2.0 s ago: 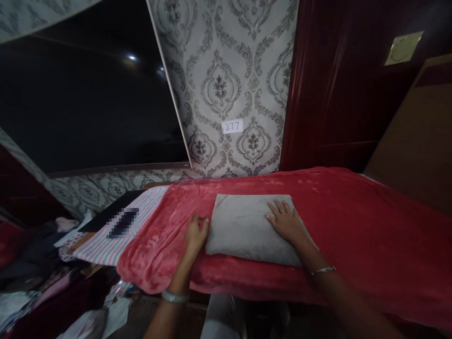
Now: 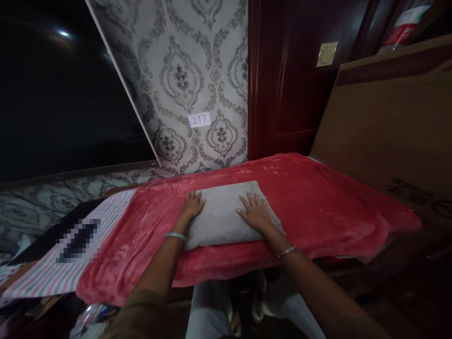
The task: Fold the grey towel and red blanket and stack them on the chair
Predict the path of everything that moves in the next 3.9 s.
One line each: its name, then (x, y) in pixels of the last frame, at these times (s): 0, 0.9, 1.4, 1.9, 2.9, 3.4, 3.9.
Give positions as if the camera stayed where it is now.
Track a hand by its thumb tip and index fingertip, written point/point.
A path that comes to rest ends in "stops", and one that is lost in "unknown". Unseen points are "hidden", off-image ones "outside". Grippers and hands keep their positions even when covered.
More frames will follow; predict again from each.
left hand: (204, 201)/(200, 194) (194, 241)/(196, 241) (184, 234)/(186, 232) (206, 233)/(205, 220) (212, 218)/(210, 205) (207, 215)/(199, 206) (197, 205)/(195, 207)
right hand: (238, 209)/(241, 196) (247, 219)/(247, 206) (246, 215)/(246, 203) (239, 221)/(238, 207) (243, 208)/(244, 195) (253, 204)/(259, 195) (258, 200)/(260, 196)

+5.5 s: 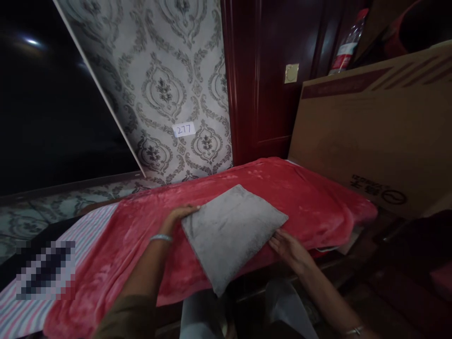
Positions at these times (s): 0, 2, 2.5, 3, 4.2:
grey towel: (233, 232) (216, 215) (234, 204) hidden hidden
right hand: (274, 230)/(274, 229) (241, 216)/(240, 207) (248, 205)/(253, 198) unknown

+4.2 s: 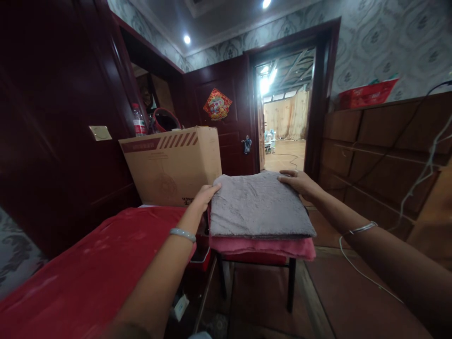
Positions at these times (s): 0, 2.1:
grey towel: (258, 204) (236, 219)
right hand: (276, 178)/(276, 173) (223, 227)/(212, 207)

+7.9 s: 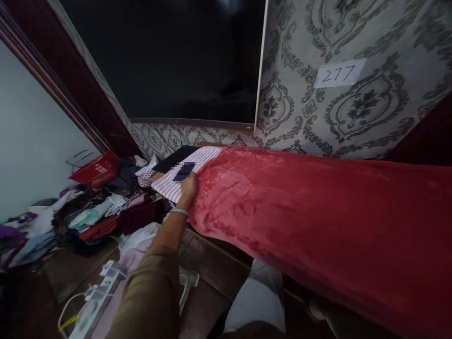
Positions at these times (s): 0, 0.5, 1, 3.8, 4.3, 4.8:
red blanket: (332, 215) (364, 228) (395, 219) (395, 219) (420, 208) hidden
left hand: (196, 179)/(195, 179) (196, 186)/(191, 185) (223, 182)/(220, 172) unknown

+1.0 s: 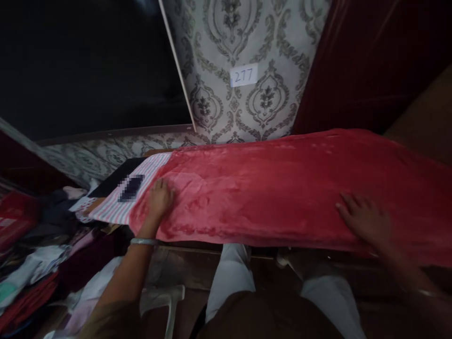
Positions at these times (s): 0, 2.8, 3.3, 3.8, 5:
red blanket: (290, 188) (290, 188) (298, 167) hidden (287, 177)
right hand: (340, 204)/(341, 195) (411, 175)/(429, 165) (438, 162)/(436, 161) unknown

